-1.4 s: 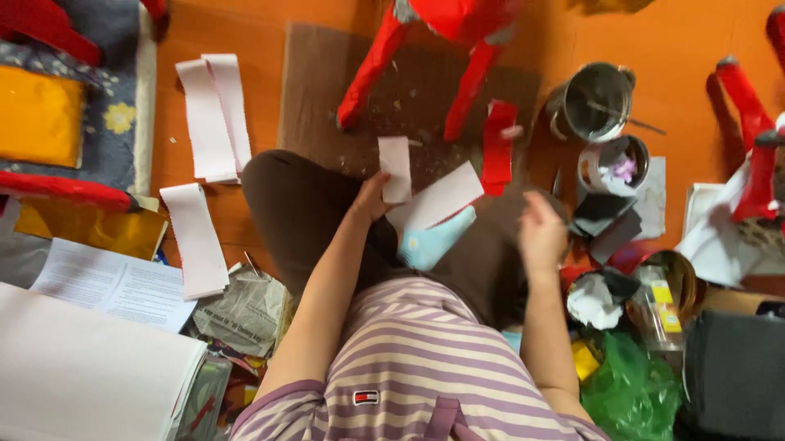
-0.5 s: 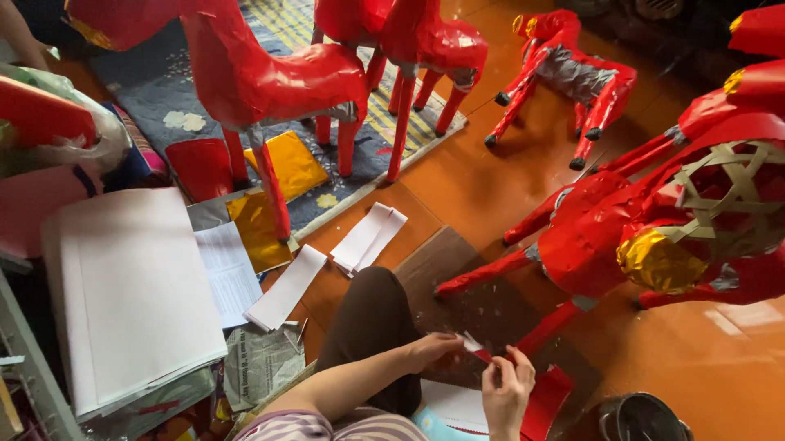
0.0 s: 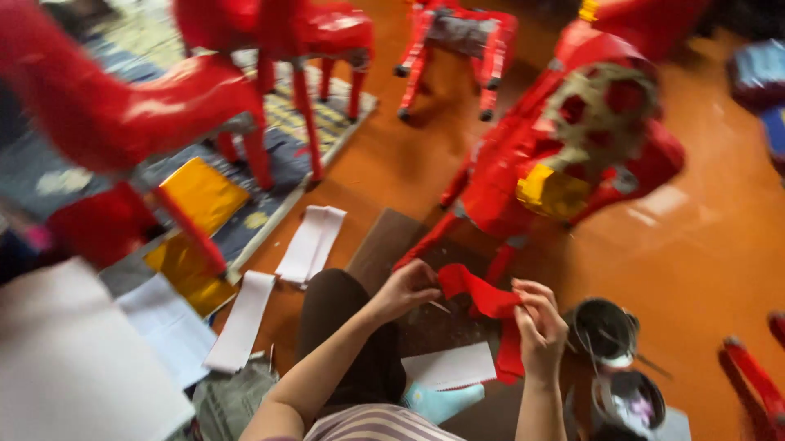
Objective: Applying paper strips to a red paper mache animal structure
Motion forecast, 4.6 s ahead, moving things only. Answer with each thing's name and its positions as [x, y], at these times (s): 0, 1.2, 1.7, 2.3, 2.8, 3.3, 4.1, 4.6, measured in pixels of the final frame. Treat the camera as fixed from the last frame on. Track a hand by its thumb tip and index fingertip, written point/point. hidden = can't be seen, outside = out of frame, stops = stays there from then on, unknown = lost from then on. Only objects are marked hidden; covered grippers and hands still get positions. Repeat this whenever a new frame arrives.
red paper strip with white back: [478, 292] [617, 67] [607, 70] [601, 67] [602, 73] hidden hidden hidden
left hand: [440, 296]/[433, 282] [544, 25]/outside [546, 55]/[565, 46] [539, 66]/[557, 52] [535, 87]/[552, 55] [397, 239]/[405, 238] [410, 344]/[416, 344] [412, 345]/[414, 353]
right hand: [519, 308]/[515, 304] [710, 79]/[695, 114] [665, 94]/[642, 107] [639, 109]/[640, 83] [648, 130]/[628, 92] [498, 317]/[497, 308] [420, 377]/[424, 375] [430, 367]/[432, 380]

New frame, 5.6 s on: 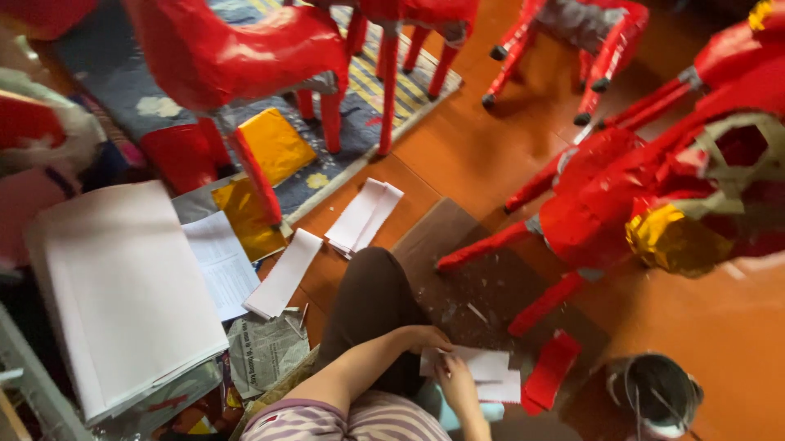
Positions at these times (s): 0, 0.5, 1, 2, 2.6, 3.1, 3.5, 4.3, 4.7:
red paper strip with white back: [469, 364] [489, 362] [487, 328] [482, 318] [467, 319] [467, 312] [473, 309] [473, 315] [471, 316]
thin glue brush: hidden hidden [643, 393] [616, 391] [484, 315] [448, 371] [451, 380] [481, 305] [498, 336]
left hand: [456, 349]/[453, 349] [445, 352]/[455, 345] [450, 328]/[452, 320] [451, 325]/[452, 321] [447, 337]/[446, 332] [444, 334]/[436, 335] [450, 329]/[440, 330] [451, 334]/[450, 335] [455, 334]/[451, 331]
right hand: [442, 367]/[443, 363] [620, 404]/[631, 414] [620, 421]/[625, 423] [591, 418]/[582, 403] [491, 351]/[489, 336] [453, 412]/[450, 396] [457, 422]/[453, 406] [477, 336]/[479, 323] [491, 358]/[512, 343]

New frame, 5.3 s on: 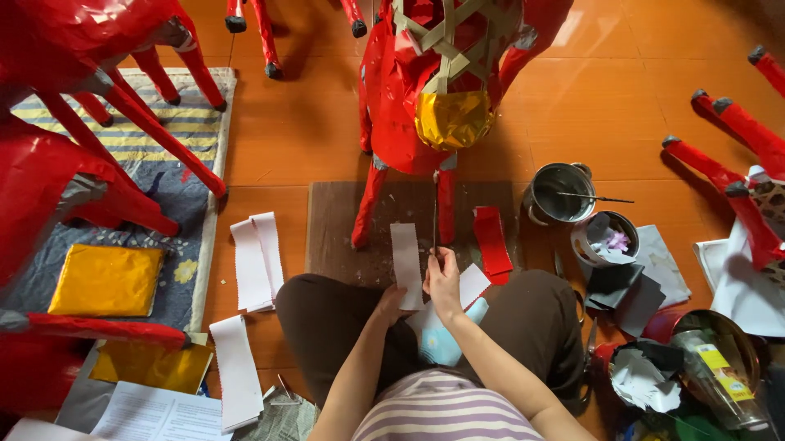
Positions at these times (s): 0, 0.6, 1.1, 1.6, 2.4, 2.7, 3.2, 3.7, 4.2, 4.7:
red paper strip with white back: [406, 265] [404, 269] [391, 267] [401, 266] [405, 264] [402, 267] [403, 263] [405, 256] [424, 183] [404, 14]
thin glue brush: [435, 216] [549, 219] [527, 203] [527, 203] [527, 203] [527, 203] [527, 203] [527, 203] [527, 203] hidden
left hand: [410, 283]/[407, 280] [403, 292]/[399, 283] [387, 293]/[378, 274] [400, 292]/[404, 285] [401, 303]/[409, 285] [401, 304]/[407, 285] [405, 291]/[406, 286] [408, 257]/[407, 254] [330, 221]/[333, 210] outside/[292, 28]
right hand: [431, 257]/[430, 253] [537, 247]/[543, 241] [550, 238]/[536, 236] [442, 221]/[474, 194] [431, 180]/[457, 161] [428, 177]/[462, 157] [433, 177]/[448, 163] [413, 257]/[410, 251] [521, 144]/[522, 162] outside

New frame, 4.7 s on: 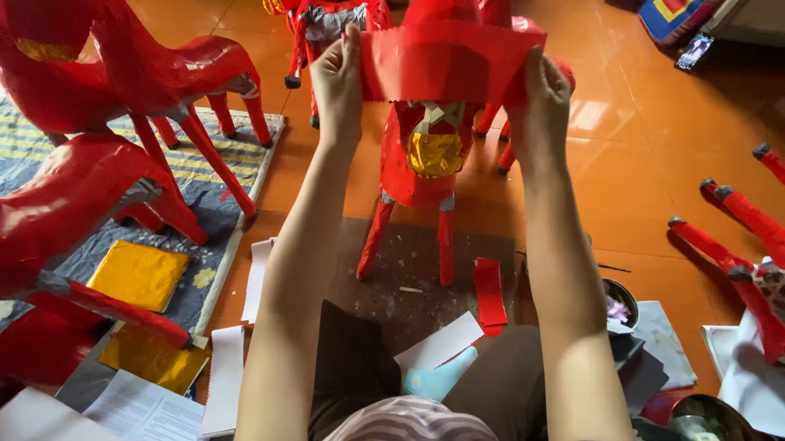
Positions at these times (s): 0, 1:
left hand: [351, 32]/[364, 68] [387, 47]/[388, 48]
right hand: [535, 47]/[516, 56] [478, 69]/[478, 64]

